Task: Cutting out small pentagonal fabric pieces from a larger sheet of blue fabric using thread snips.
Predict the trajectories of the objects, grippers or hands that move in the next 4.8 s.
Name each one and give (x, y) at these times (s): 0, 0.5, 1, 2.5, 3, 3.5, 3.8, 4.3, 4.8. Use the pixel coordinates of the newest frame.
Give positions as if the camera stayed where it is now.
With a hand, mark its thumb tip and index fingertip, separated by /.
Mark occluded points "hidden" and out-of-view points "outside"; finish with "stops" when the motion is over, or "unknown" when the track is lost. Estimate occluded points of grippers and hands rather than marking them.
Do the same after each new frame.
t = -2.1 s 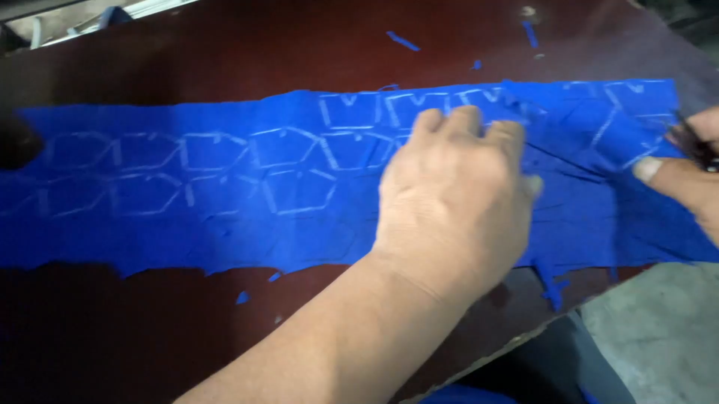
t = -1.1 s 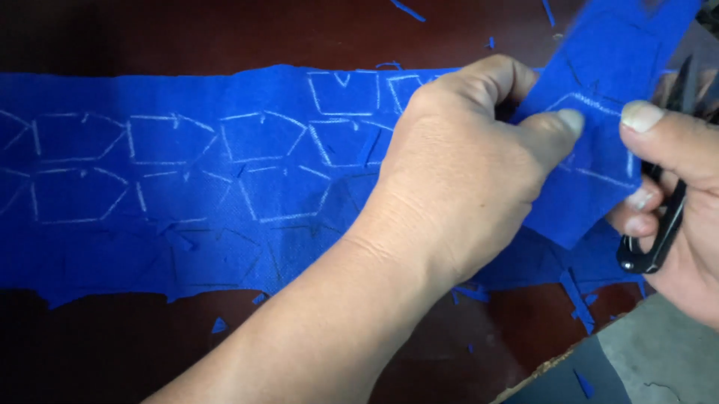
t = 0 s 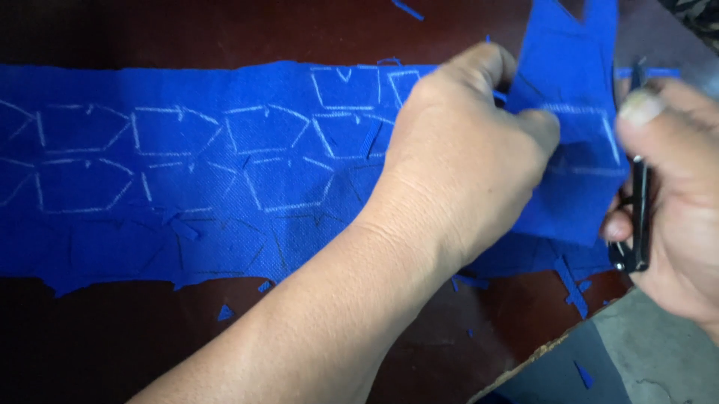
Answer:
small blue fabric piece with chalk outline: (571, 132) (560, 135) (549, 151) (548, 119) (556, 120) (563, 118) (560, 124) (567, 125) (570, 125)
black thread snips: (638, 174) (624, 181) (618, 170) (613, 172) (624, 174) stops
left hand: (538, 125)/(523, 127) (545, 85)/(520, 106) (543, 120)/(541, 104) (541, 100)/(518, 106) (534, 83)/(510, 121) (541, 91)/(531, 122) (540, 90)/(519, 126) (546, 80)/(514, 124) (546, 78)/(508, 123)
right hand: (623, 103)/(600, 126) (630, 109)/(576, 122) (597, 113)/(578, 130) (612, 112)/(564, 132) (628, 108)/(568, 140) (627, 104)/(595, 145) (622, 100)/(599, 149) (624, 102)/(597, 145) (618, 106)/(613, 163)

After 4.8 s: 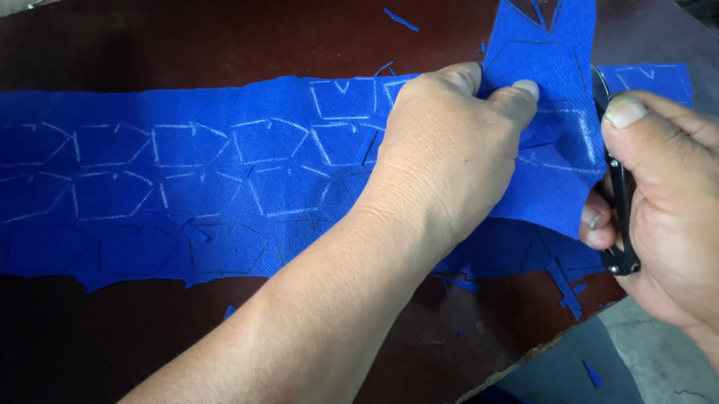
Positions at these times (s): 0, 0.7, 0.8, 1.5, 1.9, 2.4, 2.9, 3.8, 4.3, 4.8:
small blue fabric piece with chalk outline: (550, 129) (533, 122) (533, 121) (527, 117) (533, 122) (533, 122) (531, 127) (539, 130) (548, 138) (547, 143)
left hand: (528, 84)/(489, 128) (509, 87)/(497, 116) (508, 83)/(501, 115) (503, 82)/(462, 114) (509, 79)/(475, 121) (513, 76)/(479, 122) (516, 76)/(472, 124) (526, 82)/(483, 131) (534, 101)/(494, 142) (527, 95)/(490, 135)
right hand: (608, 107)/(604, 164) (600, 113)/(587, 170) (600, 112)/(588, 171) (598, 120)/(588, 171) (599, 117)/(587, 174) (594, 115)/(583, 175) (592, 118)/(577, 166) (597, 116)/(587, 172) (605, 112)/(618, 174) (603, 112)/(612, 175)

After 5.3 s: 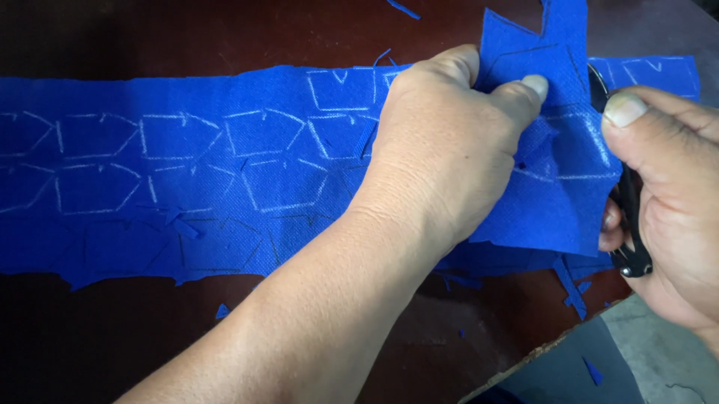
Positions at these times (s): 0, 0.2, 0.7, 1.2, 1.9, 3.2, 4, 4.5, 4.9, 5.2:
small blue fabric piece with chalk outline: (553, 137) (555, 138) (558, 138) (555, 140) (548, 138) (560, 159) (563, 141) (540, 118) (566, 105) (524, 87)
black thread snips: (627, 177) (628, 178) (634, 177) (628, 180) (620, 180) (623, 176) (666, 164) (646, 173) (634, 152) (647, 153)
left hand: (539, 81)/(493, 113) (540, 81)/(490, 114) (546, 79)/(488, 114) (542, 78)/(484, 117) (543, 77)/(479, 113) (561, 94)/(534, 130) (556, 102)/(541, 91) outside/(573, 40) (552, 57)/(524, 83) (478, 82)/(462, 102)
right hand: (610, 102)/(612, 169) (611, 99)/(615, 163) (617, 99)/(624, 169) (606, 103)/(596, 161) (598, 101)/(599, 154) (606, 97)/(602, 156) (625, 105)/(640, 118) (625, 99)/(632, 102) (682, 64)/(585, 101) (689, 69)/(607, 76)

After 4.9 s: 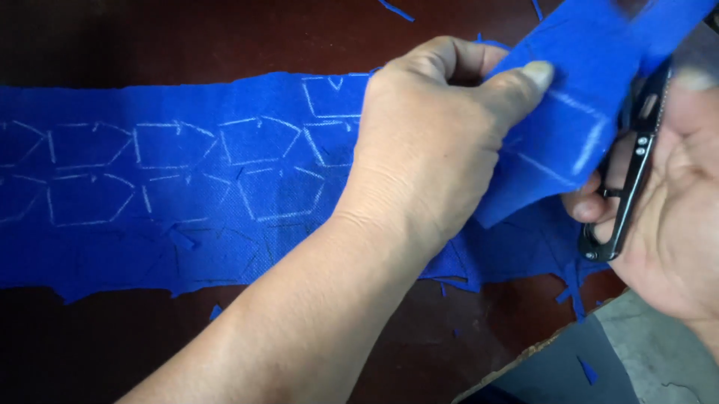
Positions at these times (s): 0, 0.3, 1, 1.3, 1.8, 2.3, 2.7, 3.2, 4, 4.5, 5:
small blue fabric piece with chalk outline: (562, 112) (520, 95) (566, 117) (588, 101) (537, 119) (519, 115) (515, 120) (517, 127) stops
black thread snips: (629, 157) (641, 158) (649, 169) (641, 166) (660, 161) (617, 173) (628, 172) (627, 171) (616, 164) (614, 160) (608, 160)
left hand: (548, 65)/(521, 91) (474, 89)/(460, 109) (539, 126)/(502, 124) (535, 130)/(539, 123) (516, 80)/(501, 88) (500, 78)/(487, 74) (493, 84)/(476, 73) (502, 92)/(492, 77) (507, 93)/(488, 73) (507, 93)/(493, 80) (510, 91)/(489, 74)
right hand: (675, 71)/(580, 107) (682, 76)/(602, 82) (599, 120)/(639, 88) (594, 132)/(630, 87) (675, 97)/(585, 90) (596, 117)/(555, 144) (616, 123)/(550, 140) (599, 118)/(549, 143) (570, 106)/(581, 156) (571, 107)/(587, 159) (563, 103)/(580, 172)

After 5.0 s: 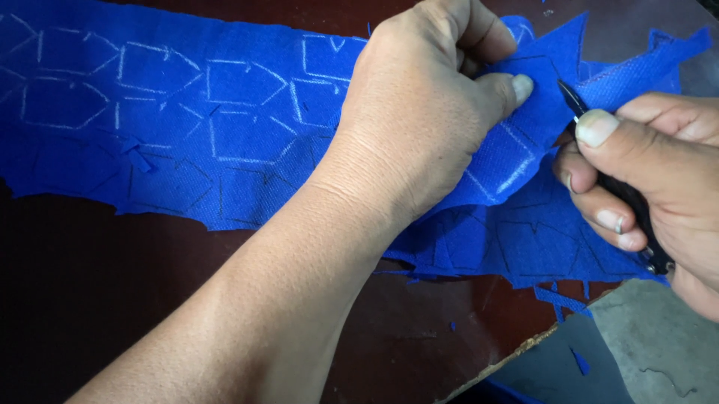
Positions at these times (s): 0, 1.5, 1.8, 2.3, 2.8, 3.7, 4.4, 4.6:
small blue fabric piece with chalk outline: (526, 126) (519, 130) (516, 130) (523, 129) (514, 110) (561, 49) (510, 30) (506, 30)
black thread snips: (616, 184) (590, 156) (582, 144) (588, 144) (602, 136) (671, 143) (611, 135) (610, 132)
left hand: (524, 86)/(506, 62) (519, 87)/(510, 69) (521, 89)/(510, 66) (520, 89)/(512, 69) (494, 65)/(489, 18) (507, 61)/(489, 2) (542, 57)/(481, 68) (538, 69)/(476, 73)
right hand: (580, 114)/(583, 192) (553, 87)/(564, 152) (547, 76)/(603, 130) (549, 74)/(581, 138) (585, 63)/(550, 95) (640, 72)/(660, 106) (561, 87)/(583, 87) (557, 93)/(576, 95)

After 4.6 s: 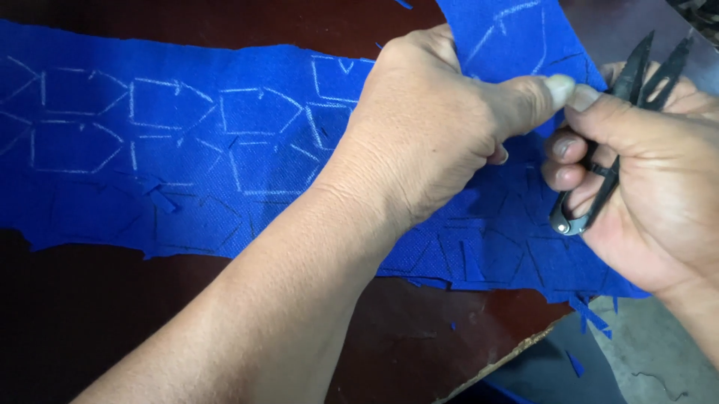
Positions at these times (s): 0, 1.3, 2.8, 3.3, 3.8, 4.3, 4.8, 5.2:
small blue fabric piece with chalk outline: (517, 47) (499, 30) (502, 31) (505, 32) (512, 39) (517, 42) (525, 48) (519, 44)
black thread snips: (618, 137) (604, 174) (594, 182) (608, 180) (602, 179) (604, 178) (607, 177) (614, 171)
left hand: (558, 88)/(496, 93) (510, 73)/(495, 83) (513, 66)/(493, 71) (510, 70)/(488, 68) (515, 90)/(495, 85) (525, 89)/(502, 86) (529, 98)/(513, 89) (530, 93)/(500, 92)
right hand: (563, 101)/(583, 103) (628, 116)/(574, 122) (612, 115)/(551, 134) (622, 112)/(560, 128) (604, 112)/(576, 164) (602, 112)/(585, 160) (607, 109)/(588, 155) (619, 105)/(610, 151)

